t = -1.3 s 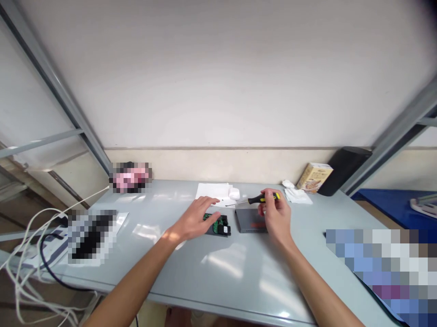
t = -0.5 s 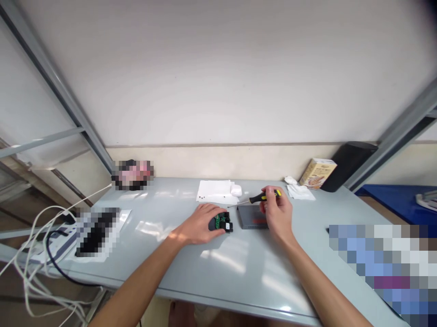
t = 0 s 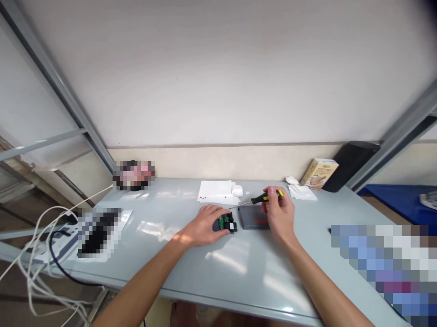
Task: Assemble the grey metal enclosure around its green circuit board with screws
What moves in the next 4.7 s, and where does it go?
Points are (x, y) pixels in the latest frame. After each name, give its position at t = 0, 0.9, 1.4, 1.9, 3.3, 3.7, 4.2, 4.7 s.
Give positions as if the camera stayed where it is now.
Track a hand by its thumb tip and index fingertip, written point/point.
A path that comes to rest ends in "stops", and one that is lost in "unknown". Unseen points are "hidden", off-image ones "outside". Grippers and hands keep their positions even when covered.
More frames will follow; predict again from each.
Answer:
black and yellow screwdriver: (259, 199) (255, 206) (249, 208) (229, 199) (239, 204) stops
left hand: (229, 233)/(232, 215) (229, 233)/(232, 214) (229, 233)/(232, 215) (229, 233)/(227, 224) stops
right hand: (270, 187)/(265, 193) (258, 193)/(257, 199) (249, 199)/(249, 204) (225, 190)/(224, 196) (242, 183)/(246, 193) (241, 187)/(238, 191) (244, 180)/(236, 188) (237, 190)/(243, 191)

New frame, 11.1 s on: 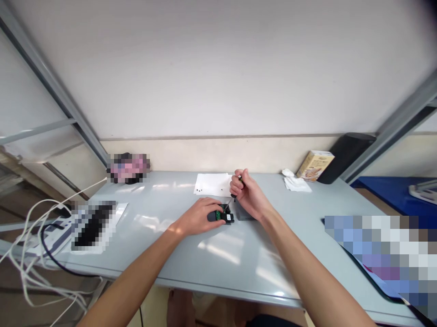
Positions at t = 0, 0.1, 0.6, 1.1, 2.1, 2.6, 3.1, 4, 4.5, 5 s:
black and yellow screwdriver: (234, 193) (234, 193) (236, 194) (235, 194) (235, 192) (237, 195) (237, 194) (249, 189) (248, 189) (249, 185)
right hand: (243, 169)/(239, 176) (244, 168)/(237, 174) (244, 169)/(242, 180) (236, 178)/(241, 181) (244, 167)/(236, 171) (242, 170)/(243, 178) (237, 172)/(242, 181) (252, 170)/(250, 180) (250, 170)/(248, 180) (256, 167)/(251, 176)

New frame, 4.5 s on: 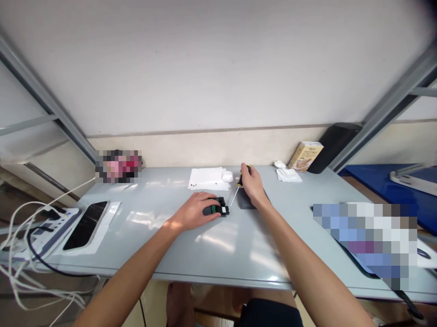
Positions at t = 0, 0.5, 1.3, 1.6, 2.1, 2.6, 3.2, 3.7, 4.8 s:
black and yellow screwdriver: (241, 182) (242, 178) (236, 182) (236, 181) (235, 182) (234, 182) (235, 182) (232, 184) (233, 173)
right hand: (242, 163)/(241, 173) (248, 160)/(244, 169) (241, 164)/(239, 171) (241, 164)/(239, 171) (241, 164)/(239, 171) (240, 165)/(238, 171) (240, 165)/(238, 171) (233, 169)/(234, 174) (240, 162)/(239, 165)

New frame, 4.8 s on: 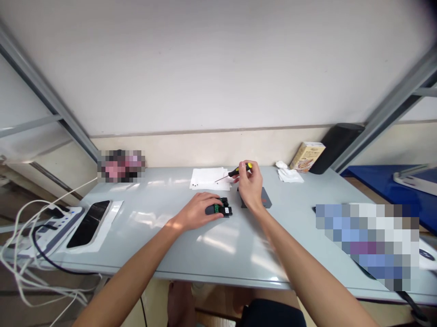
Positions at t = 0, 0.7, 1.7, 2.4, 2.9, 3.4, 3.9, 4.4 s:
tiny black screw: (216, 182) (217, 181) (217, 182) (211, 184) (206, 188) hidden hidden hidden
left hand: (223, 216)/(223, 207) (220, 208)/(223, 203) (206, 190)/(212, 193) (204, 189)/(207, 187) (207, 191)/(208, 189) (205, 191)/(207, 192) stops

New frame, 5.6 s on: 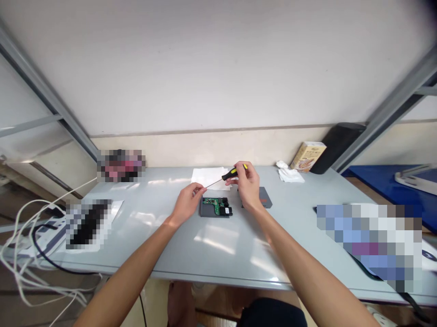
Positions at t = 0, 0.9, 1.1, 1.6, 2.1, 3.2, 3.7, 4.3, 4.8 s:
black and yellow screwdriver: (228, 175) (227, 176) (229, 175) (229, 176) (229, 176) (224, 183) (224, 182) (224, 183) (212, 185)
left hand: (205, 188)/(205, 193) (205, 188)/(205, 191) (206, 188)/(204, 191) (206, 189)/(205, 191) (206, 188)/(206, 192) (205, 189)/(208, 200) stops
right hand: (237, 162)/(235, 168) (237, 163)/(235, 168) (237, 163)/(236, 167) (238, 163)/(236, 167) (238, 163)/(235, 167) (227, 168)/(227, 174) (228, 167)/(228, 173) (227, 169)/(227, 174) (214, 179)/(207, 170)

